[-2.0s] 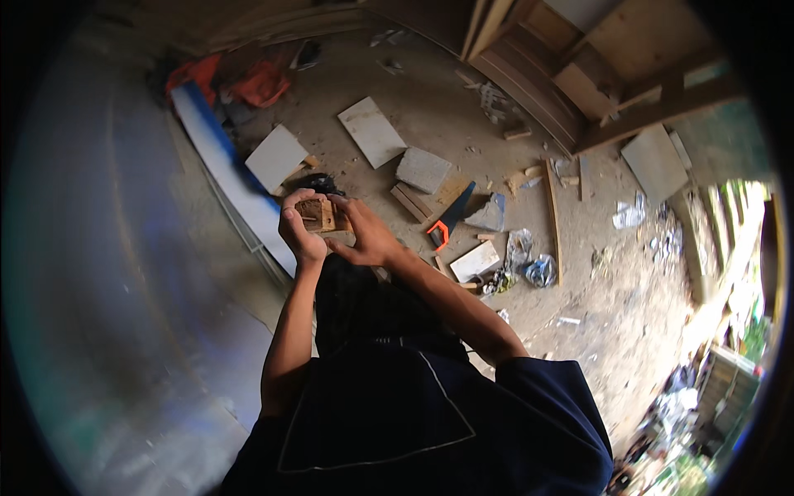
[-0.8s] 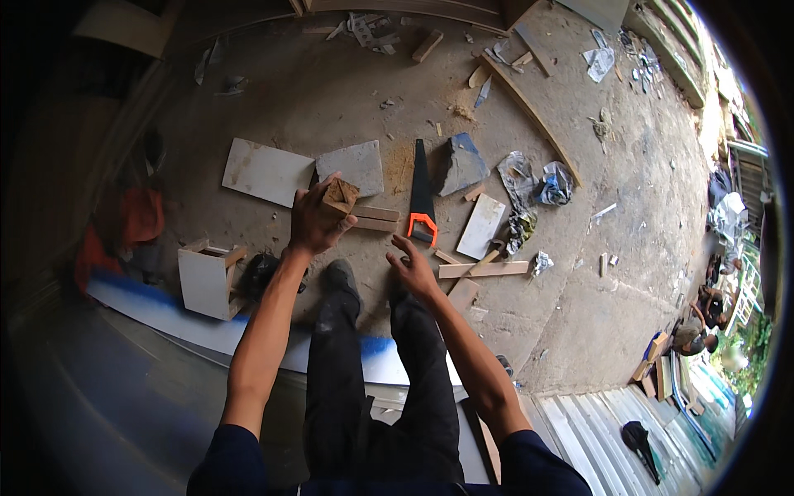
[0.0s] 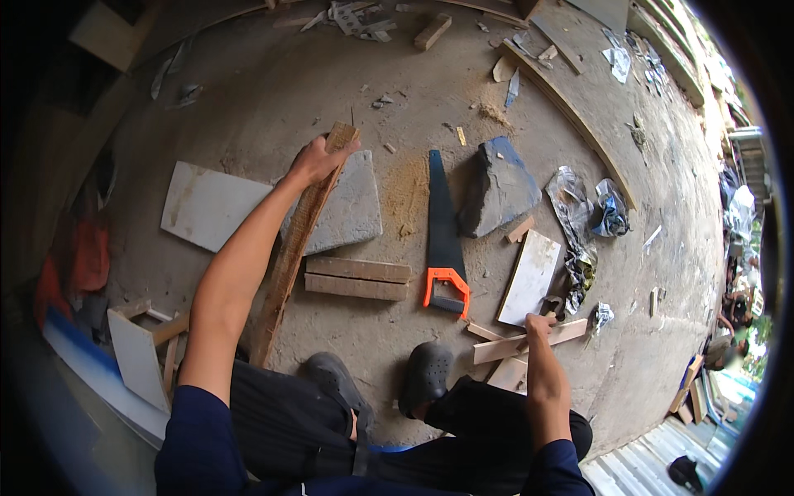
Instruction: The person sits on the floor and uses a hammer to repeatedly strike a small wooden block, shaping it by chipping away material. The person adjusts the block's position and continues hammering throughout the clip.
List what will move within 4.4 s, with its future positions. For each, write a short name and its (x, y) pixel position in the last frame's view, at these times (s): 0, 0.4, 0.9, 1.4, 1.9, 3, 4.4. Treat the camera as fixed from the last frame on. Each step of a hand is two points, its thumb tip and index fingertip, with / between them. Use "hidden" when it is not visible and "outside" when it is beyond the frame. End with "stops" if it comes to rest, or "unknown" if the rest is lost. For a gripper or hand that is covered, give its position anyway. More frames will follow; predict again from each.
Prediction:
long wooden beam with nail: (295, 242) (321, 231) (338, 216) (358, 204) (343, 223) (318, 259) (334, 211)
claw hammer with wooden handle: (543, 317) (559, 306) (566, 212) (499, 191) (480, 180) (483, 199) (506, 221)
left hand: (363, 147)/(340, 147) (369, 172)/(337, 172) (382, 164)/(344, 141) (394, 189)/(368, 163) (396, 195)/(376, 177) (407, 204)/(395, 182) (414, 194)/(407, 163)
right hand: (534, 320)/(551, 325) (555, 305)/(551, 316) (557, 225)/(558, 233) (484, 183)/(484, 200) (465, 178)/(470, 192) (479, 196)/(482, 212) (489, 215)/(489, 227)

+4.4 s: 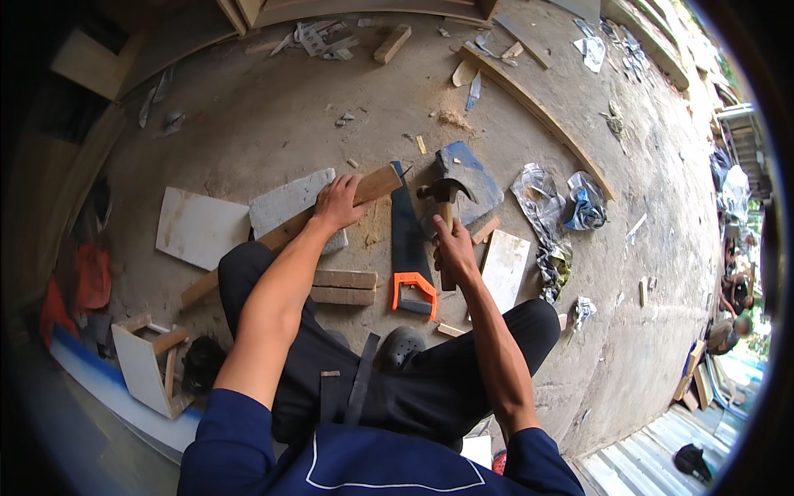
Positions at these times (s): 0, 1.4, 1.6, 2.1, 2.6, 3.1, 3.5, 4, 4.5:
claw hammer with wooden handle: (447, 223) (422, 224) (439, 213) (442, 212) (430, 214) (454, 213) (450, 202) (444, 207) (433, 225)
left hand: (367, 204)/(359, 176) (368, 224)/(352, 202) (366, 224)/(350, 204) (363, 225)/(350, 203) (360, 226)/(348, 204) (353, 227)/(346, 204) stops
right hand: (434, 218)/(437, 230) (414, 218)/(417, 229) (429, 208)/(429, 218) (426, 210)/(427, 219) (419, 215)/(422, 223) (443, 207)/(443, 219) (436, 201)/(437, 215) (424, 208)/(428, 217) (419, 222)/(421, 234)

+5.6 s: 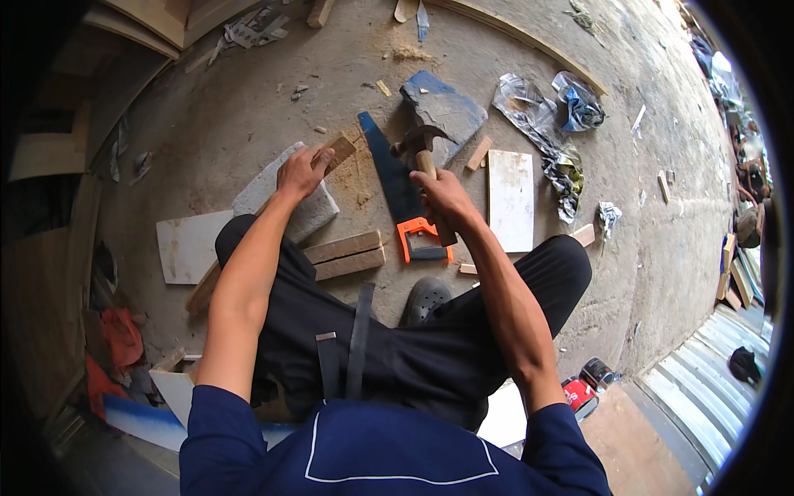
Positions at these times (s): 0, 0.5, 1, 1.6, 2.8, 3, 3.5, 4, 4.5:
claw hammer with wooden handle: (428, 171) (422, 183) (423, 187) (413, 189) (419, 192) (417, 188) (402, 192) (416, 183) (421, 188)
left hand: (333, 151)/(322, 147) (346, 164)/(331, 168) (345, 164)/(332, 158) (342, 161)/(329, 174) (336, 156)/(325, 171) (334, 156)/(324, 171) (332, 153)/(323, 167) (348, 163)/(330, 163) (339, 167)/(331, 163)
right hand: (414, 174)/(422, 186) (409, 184)/(418, 197) (413, 188)/(422, 201) (402, 190)/(414, 196) (401, 196)/(408, 197) (404, 188)/(412, 191) (396, 186)/(405, 190) (403, 182)/(409, 191) (407, 187)/(413, 197)

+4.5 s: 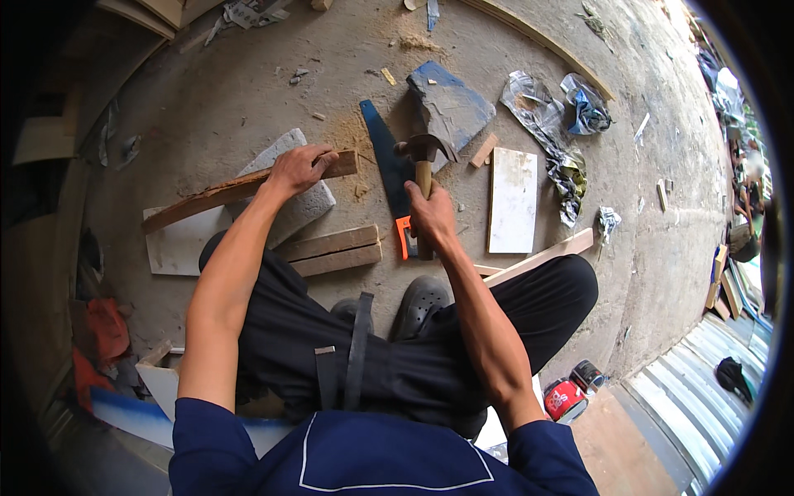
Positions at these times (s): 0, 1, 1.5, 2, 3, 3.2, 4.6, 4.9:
claw hammer with wooden handle: (423, 184) (394, 170) (401, 153) (398, 174) (409, 162) (428, 165) (414, 188) (398, 189)
left hand: (336, 157)/(328, 153) (342, 141)/(326, 147) (334, 142)/(319, 152) (336, 140)/(320, 152) (346, 156)/(319, 150) (342, 159)/(317, 142) (339, 143)/(317, 157) (334, 141)/(315, 162)
right hand: (409, 182)/(414, 192) (385, 174)/(396, 175) (387, 152)/(398, 153) (380, 178)/(391, 176) (395, 162)/(406, 166) (417, 167)/(426, 174) (399, 185)/(407, 196) (387, 190)/(398, 197)

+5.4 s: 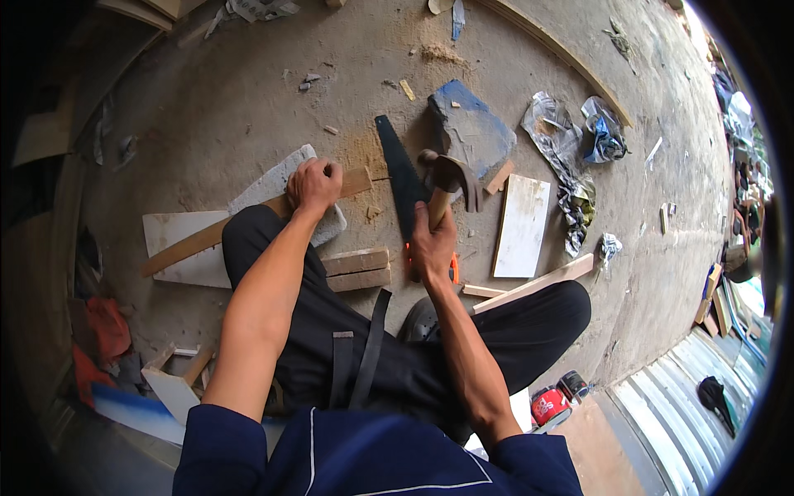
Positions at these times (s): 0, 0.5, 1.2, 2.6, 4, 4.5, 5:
long wooden beam with nail: (270, 210) (267, 208) (277, 213) (279, 217) (273, 216) (276, 211) (284, 195)
claw hammer with wooden handle: (437, 208) (439, 220) (421, 200) (444, 171) (456, 174) (455, 209) (453, 228)
left hand: (336, 165)/(330, 171) (337, 167)/(331, 172) (332, 165)/(327, 173) (337, 169)/(332, 178) (331, 170)/(325, 180) (359, 183)/(339, 165) (341, 144)/(318, 160)
right hand: (419, 209)/(424, 215) (415, 215)/(417, 225) (409, 197)/(416, 204) (428, 174)/(441, 183) (436, 174)/(442, 186) (437, 213)/(440, 223) (435, 232)/(440, 241)

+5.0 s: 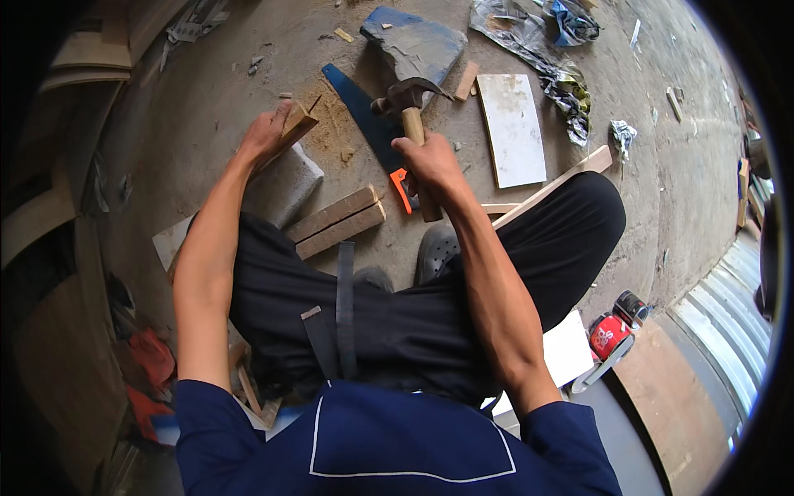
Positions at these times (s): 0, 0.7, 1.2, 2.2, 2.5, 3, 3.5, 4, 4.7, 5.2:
long wooden beam with nail: (254, 167) (235, 193) (247, 190) (257, 192) (254, 186) (256, 188) (258, 189) (256, 190) stops
claw hammer with wooden handle: (414, 134) (401, 149) (398, 144) (396, 135) (395, 141) (362, 138) (370, 131) (389, 114) (392, 66) (379, 107)
left hand: (289, 102)/(280, 128) (300, 111)/(288, 123) (326, 130)/(299, 125) (316, 120)/(306, 137) (304, 113)/(294, 128) (306, 109)/(300, 129) (303, 110)/(301, 130) (297, 112)/(297, 129) (294, 115)/(293, 132) (292, 117)/(290, 133)
right hand: (395, 142)/(408, 152) (383, 157)/(396, 164) (381, 151)/(395, 160) (374, 136)/(386, 144) (377, 143)/(386, 153) (347, 135)/(355, 146) (356, 128)/(364, 138) (376, 117)/(392, 122) (368, 80)/(382, 86) (368, 115)/(382, 118)

